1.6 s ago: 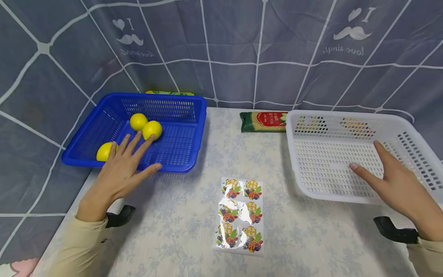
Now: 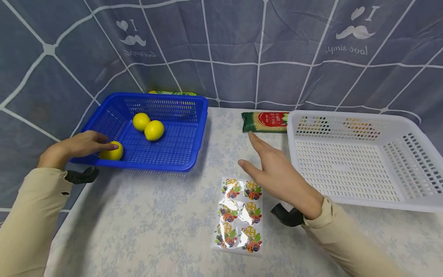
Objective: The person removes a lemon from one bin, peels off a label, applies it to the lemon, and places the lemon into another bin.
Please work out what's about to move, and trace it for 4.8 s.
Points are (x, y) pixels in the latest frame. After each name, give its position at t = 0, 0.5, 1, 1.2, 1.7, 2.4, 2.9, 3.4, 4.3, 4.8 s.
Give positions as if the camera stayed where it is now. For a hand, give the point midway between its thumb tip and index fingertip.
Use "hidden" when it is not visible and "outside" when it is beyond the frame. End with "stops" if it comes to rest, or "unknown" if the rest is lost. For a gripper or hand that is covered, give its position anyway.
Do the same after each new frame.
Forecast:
yellow lemon: (112, 151) (112, 151) (114, 151) (114, 152) (117, 152) (116, 149) (114, 135) (116, 124) (143, 126) (166, 131)
left hand: (108, 144) (112, 146) (109, 148) (111, 149) (113, 151) (113, 149) (114, 132) (114, 122) (141, 124) (163, 128)
right hand: (243, 145) (204, 144) (195, 141) (195, 140) (194, 135) unknown

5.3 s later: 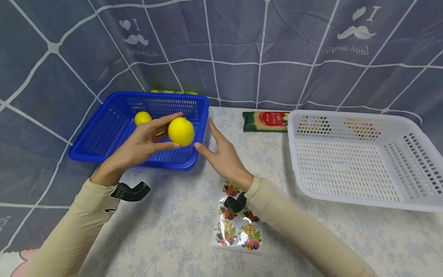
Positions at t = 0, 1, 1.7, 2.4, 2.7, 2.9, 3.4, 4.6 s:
yellow lemon: (181, 132) (221, 142) (230, 154) (237, 152) (241, 153) (242, 154) stops
left hand: (177, 130) (219, 141) (226, 152) (230, 150) (232, 152) (232, 153) stops
right hand: (201, 131) (221, 142) (228, 153) (239, 151) (243, 153) (245, 152) (245, 155) (247, 156)

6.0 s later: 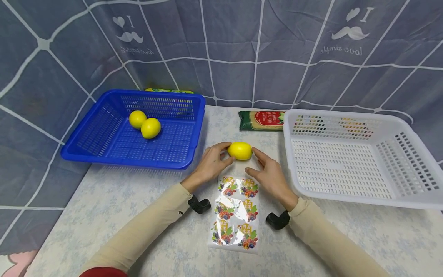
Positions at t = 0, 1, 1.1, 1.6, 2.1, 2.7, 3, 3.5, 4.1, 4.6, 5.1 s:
sheet of fruit stickers: (235, 212) (235, 212) (235, 212) (236, 211) (236, 206) (240, 196) (240, 197) (240, 200) (240, 198) (236, 213) (234, 225)
colorful fruit sticker: (228, 185) (228, 185) (228, 185) (228, 186) (223, 180) (227, 171) (228, 171) (230, 171) (230, 172) (232, 170) (232, 164)
left hand: (230, 150) (228, 154) (228, 155) (228, 157) (226, 158) (225, 163) (226, 164) (227, 164) (225, 168) (222, 168) (221, 163)
right hand: (247, 158) (250, 185) (250, 185) (250, 190) (246, 187) (253, 181) (255, 183) (255, 181) (254, 180) (247, 193) (242, 206)

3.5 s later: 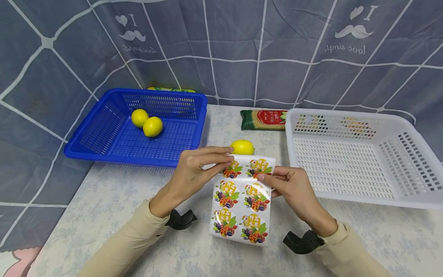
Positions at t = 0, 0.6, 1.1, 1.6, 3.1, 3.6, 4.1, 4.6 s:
yellow lemon: (242, 148) (242, 148) (242, 148) (242, 148) (242, 148) (241, 150) (239, 151) (236, 161)
sheet of fruit stickers: (242, 199) (242, 197) (238, 211) (236, 224) stops
right hand: (257, 180) (256, 179) (248, 191) (243, 205) (243, 149) (242, 148) (239, 149) (234, 160)

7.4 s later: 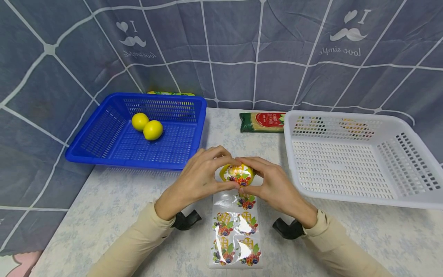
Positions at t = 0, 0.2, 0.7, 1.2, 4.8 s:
yellow lemon: (237, 174) (237, 174) (238, 175) (244, 174) (305, 143)
colorful fruit sticker: (239, 175) (239, 175) (240, 176) (247, 175) (315, 141)
left hand: (237, 177) (237, 177) (237, 178) (242, 176) (305, 137)

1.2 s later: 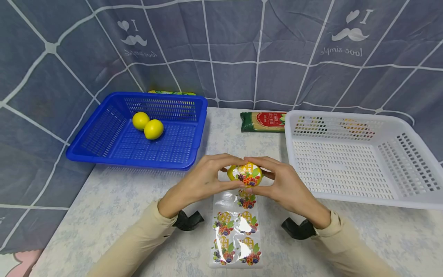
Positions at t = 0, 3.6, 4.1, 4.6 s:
yellow lemon: (245, 174) (306, 143) (305, 143) (302, 144)
colorful fruit sticker: (248, 175) (316, 141) (315, 143) (311, 143)
left hand: (243, 176) (306, 137) (308, 140) (303, 143)

